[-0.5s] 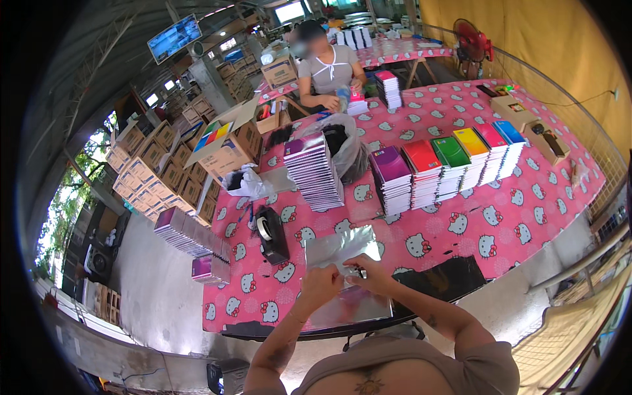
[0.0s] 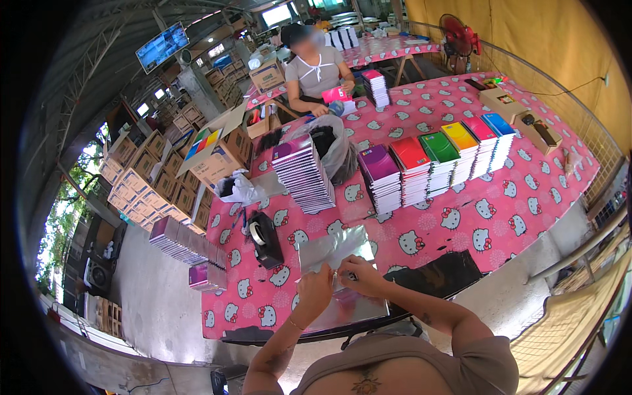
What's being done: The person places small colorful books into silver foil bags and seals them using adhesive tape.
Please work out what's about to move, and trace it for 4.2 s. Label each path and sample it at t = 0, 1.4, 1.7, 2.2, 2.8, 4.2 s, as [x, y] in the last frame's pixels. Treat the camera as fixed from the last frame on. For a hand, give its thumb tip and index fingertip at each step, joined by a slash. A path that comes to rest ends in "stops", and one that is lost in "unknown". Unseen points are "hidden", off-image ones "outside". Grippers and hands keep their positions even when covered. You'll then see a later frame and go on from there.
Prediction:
foil-wrapped pack of notebooks with purple cover: [343, 284] [320, 291] [320, 290] [320, 290] [325, 289] [192, 271]
left hand: [332, 273]/[327, 273] [261, 254]/[261, 254] [265, 254]/[264, 254] [271, 264]/[276, 263] [340, 272]/[339, 264] [187, 278]/[195, 295]
right hand: [341, 282]/[341, 274] [347, 279]/[344, 267] [349, 279]/[346, 268] [350, 277]/[348, 266] [347, 279]/[347, 263] [392, 277]/[393, 270]

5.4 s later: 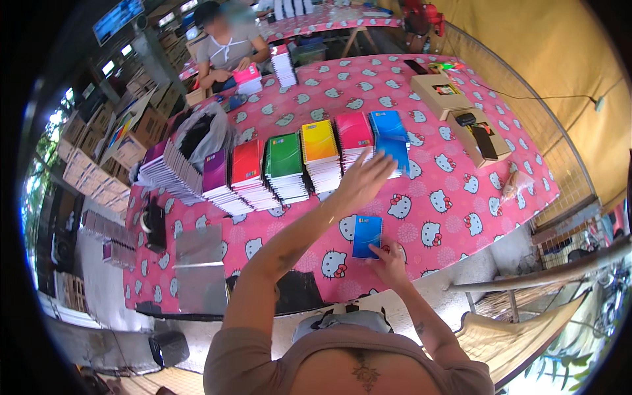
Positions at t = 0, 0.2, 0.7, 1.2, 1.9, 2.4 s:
blue spiral notebook: [393, 154] [353, 240] [341, 239] stops
pink spiral notebook: [354, 129] [354, 129] [352, 132] [356, 247] [362, 245] [362, 245]
yellow spiral notebook: [319, 140] [319, 140] [313, 140] [328, 234] [345, 261] [345, 261]
green spiral notebook: [284, 155] [284, 155] [284, 155] [284, 155] [316, 220] [353, 242]
red spiral notebook: [246, 161] [246, 161] [246, 161] [246, 161] [262, 186] [337, 242]
left hand: [378, 178]/[394, 163] [342, 266]/[350, 252] [328, 161]/[322, 141] [327, 212]/[322, 203] [263, 214]/[263, 196] [306, 190]/[299, 166]
right hand: [372, 255]/[375, 242] [367, 250]/[368, 236] [364, 156]/[361, 141] [379, 232]/[367, 231] [334, 249]/[319, 238] [364, 153]/[358, 135]

